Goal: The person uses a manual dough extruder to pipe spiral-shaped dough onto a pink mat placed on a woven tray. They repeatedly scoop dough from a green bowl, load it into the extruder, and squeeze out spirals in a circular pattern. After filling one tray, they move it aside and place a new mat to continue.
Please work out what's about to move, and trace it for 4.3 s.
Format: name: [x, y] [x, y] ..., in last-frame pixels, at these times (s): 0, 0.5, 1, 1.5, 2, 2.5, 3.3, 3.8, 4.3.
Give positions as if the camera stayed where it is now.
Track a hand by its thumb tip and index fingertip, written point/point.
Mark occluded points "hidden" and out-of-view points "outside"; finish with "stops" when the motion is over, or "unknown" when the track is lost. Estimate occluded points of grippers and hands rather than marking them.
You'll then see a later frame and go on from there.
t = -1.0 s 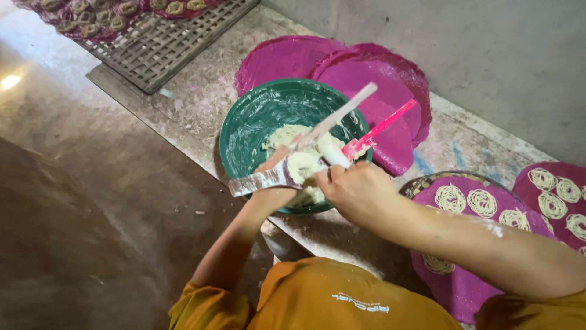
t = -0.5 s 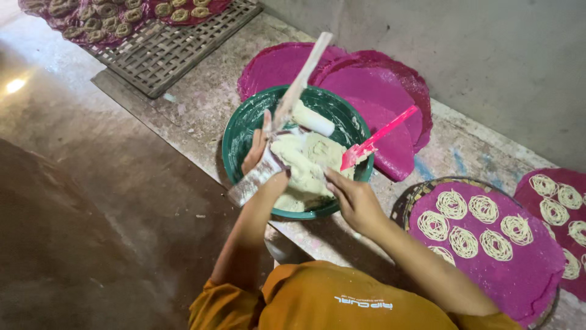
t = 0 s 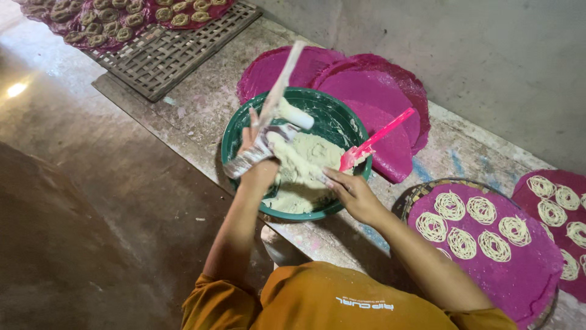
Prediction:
wooden hand-press dough extruder: [273, 136] [388, 191] [469, 304] [551, 328] [509, 314] [511, 316] [533, 303] [540, 296] [531, 276]
left hand: [284, 145]/[252, 115] [352, 227]/[361, 224] [454, 310]/[473, 283] [514, 287]/[577, 258] [462, 221]/[472, 230] [464, 221]/[472, 230] [457, 287]/[464, 261] [492, 203]/[507, 223] [481, 194]/[495, 212]
right hand: [331, 185]/[323, 168] [436, 179]/[406, 132] outside outside outside outside outside [574, 327]/outside [570, 310]/outside

